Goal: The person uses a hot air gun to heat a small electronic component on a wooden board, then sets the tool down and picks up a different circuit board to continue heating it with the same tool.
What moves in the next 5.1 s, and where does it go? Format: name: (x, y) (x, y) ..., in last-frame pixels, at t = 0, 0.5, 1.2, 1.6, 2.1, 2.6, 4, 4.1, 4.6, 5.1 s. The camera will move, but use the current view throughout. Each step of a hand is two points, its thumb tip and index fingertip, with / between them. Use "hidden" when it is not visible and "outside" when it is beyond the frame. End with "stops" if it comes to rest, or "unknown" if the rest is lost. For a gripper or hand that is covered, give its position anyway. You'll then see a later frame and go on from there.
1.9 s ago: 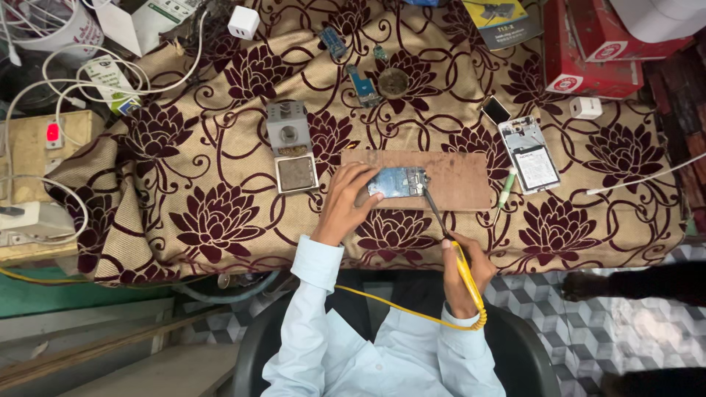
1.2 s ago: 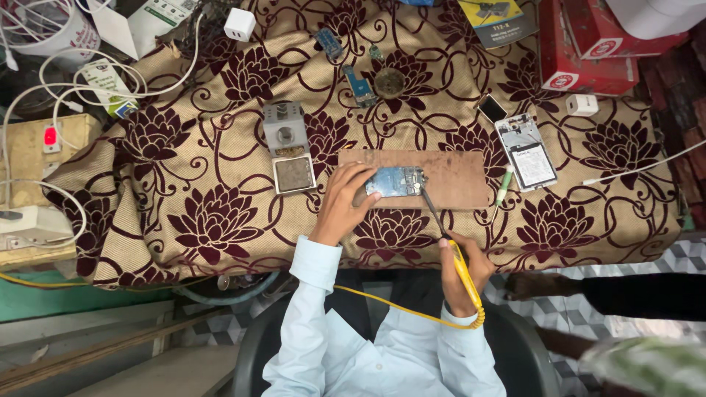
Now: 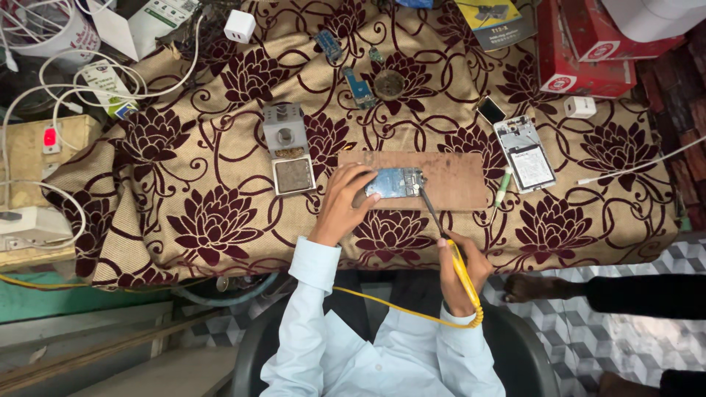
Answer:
yellow-handled soldering iron: (455, 253) (453, 250) (454, 245) (450, 233) (450, 235) (451, 236) (456, 252) (456, 252) (452, 258) (428, 241)
right hand: (445, 240)/(449, 232) (441, 238)/(447, 231) (442, 233)/(447, 225) (436, 217)/(443, 213) (438, 220)/(444, 215) (438, 221)/(444, 217) (445, 240)/(451, 235) (444, 240)/(450, 234) (440, 244)/(447, 238) (416, 228)/(425, 219)

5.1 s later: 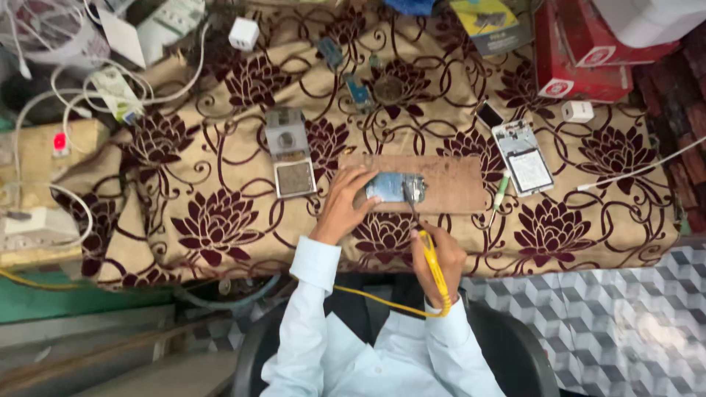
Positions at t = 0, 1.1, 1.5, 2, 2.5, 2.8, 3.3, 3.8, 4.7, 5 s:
yellow-handled soldering iron: (428, 245) (430, 235) (422, 232) (453, 251) (472, 261) (471, 257) (472, 251) (468, 243) (457, 236) (446, 239)
blue phone circuit board with screen: (394, 187) (397, 187) (395, 186) (395, 186) (396, 204) (401, 207) (402, 200) (396, 189) stops
left hand: (378, 201)/(375, 172) (383, 204)/(377, 171) (382, 201)/(376, 170) (386, 206)/(385, 165) (365, 209)/(385, 194) (376, 215)/(385, 199) (392, 222)/(387, 196) (391, 207)/(386, 173) stops
right hand: (416, 232)/(425, 223) (418, 221)/(426, 216) (412, 219)/(418, 214) (443, 238)/(450, 231) (464, 249)/(471, 240) (461, 244)/(465, 237) (462, 238)/(463, 231) (457, 229)/(452, 215) (442, 219)/(437, 210) (433, 221)/(431, 212)

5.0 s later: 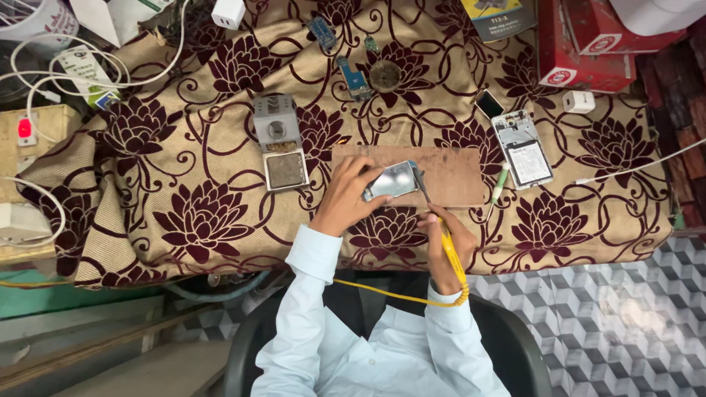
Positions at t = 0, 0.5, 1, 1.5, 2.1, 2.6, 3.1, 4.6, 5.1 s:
yellow-handled soldering iron: (446, 235) (459, 232) (467, 235) (464, 232) (471, 245) (469, 247) (452, 242) (439, 247) (438, 246)
left hand: (389, 203)/(384, 168) (390, 202)/(381, 170) (389, 201)/(382, 168) (388, 202)/(383, 171) (388, 201)/(382, 171) (388, 201)/(382, 170) (389, 200)/(383, 169) (391, 198)/(386, 166) (411, 190)/(415, 159)
right hand: (433, 216)/(431, 207) (445, 213)/(437, 203) (451, 219)/(442, 209) (447, 213)/(439, 204) (454, 229)/(445, 217) (453, 230)/(445, 219) (439, 230)/(438, 218) (428, 230)/(431, 220) (428, 231)/(430, 220)

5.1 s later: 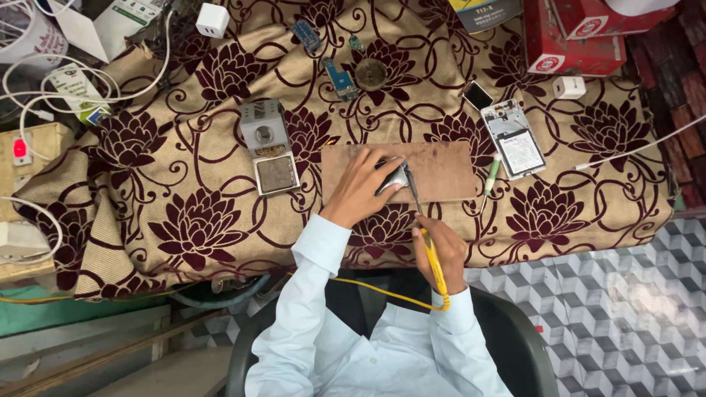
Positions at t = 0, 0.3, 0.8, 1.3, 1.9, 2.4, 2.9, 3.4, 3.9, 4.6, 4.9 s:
yellow-handled soldering iron: (428, 243) (428, 242) (430, 242) (448, 239) (450, 242) stops
left hand: (399, 188)/(402, 157) (399, 190)/(405, 166) (399, 189)/(402, 161) (399, 188)/(403, 166) stops
right hand: (417, 228)/(419, 217) (418, 228)/(419, 216) (419, 227)/(419, 215) (435, 225)/(432, 214) (435, 226)/(430, 216) (438, 228)/(433, 216) stops

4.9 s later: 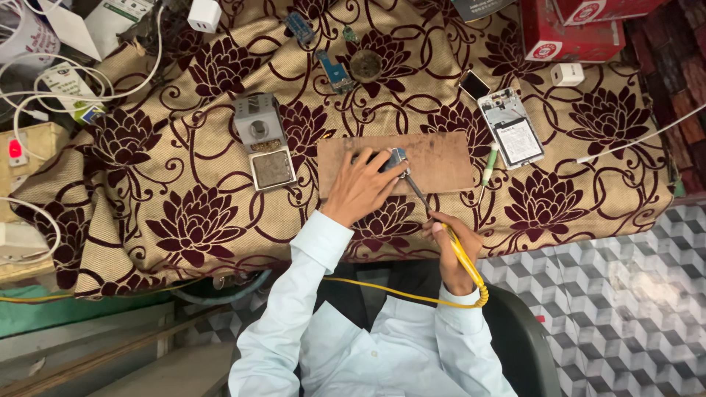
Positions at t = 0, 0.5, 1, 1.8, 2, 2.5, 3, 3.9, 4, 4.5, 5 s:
yellow-handled soldering iron: (453, 238) (455, 238) (456, 235) (457, 234) (457, 235) (461, 236) (461, 233) (466, 227) (471, 225) (465, 215) (461, 213)
blue phone circuit board with screen: (388, 164) (389, 164) (388, 164) (386, 167) (384, 171) (376, 170) stops
left hand: (393, 180)/(404, 163) (393, 180)/(404, 165) (395, 182)/(404, 165) (396, 181)/(401, 153) (396, 185)/(396, 150) (368, 191)/(357, 156) (369, 192)/(358, 157) stops
right hand: (438, 226)/(432, 213) (438, 225)/(432, 212) (439, 222)/(433, 210) (441, 221)/(434, 209) (441, 222)/(433, 210) (443, 221)/(434, 209) (444, 221)/(435, 208) (447, 214)/(437, 204) (451, 210)/(440, 199) (445, 201)/(435, 191) (441, 200)/(431, 190)

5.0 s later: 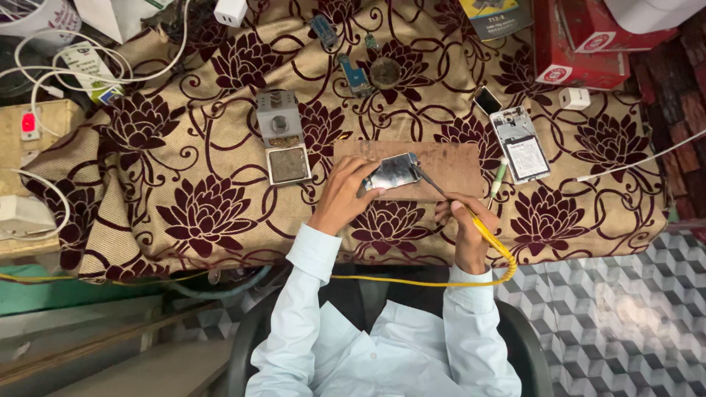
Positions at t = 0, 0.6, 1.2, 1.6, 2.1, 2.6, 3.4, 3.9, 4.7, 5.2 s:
yellow-handled soldering iron: (474, 218) (474, 213) (477, 214) (477, 237) (465, 249) (453, 261) (458, 246) (452, 248) (438, 246) (430, 247)
left hand: (383, 193)/(380, 160) (384, 192)/(380, 161) (385, 192)/(380, 161) (385, 191)/(379, 161) (396, 183)/(382, 166) (402, 191)/(388, 184) (397, 187)/(393, 163) stops
right hand: (456, 205)/(446, 194) (455, 197)/(445, 188) (459, 199)/(448, 190) (460, 223)/(450, 211) (450, 231)/(444, 218) (441, 248)/(434, 235) (446, 230)/(441, 218) (440, 230)/(436, 219) (428, 232)/(432, 221) (419, 234)/(429, 220)

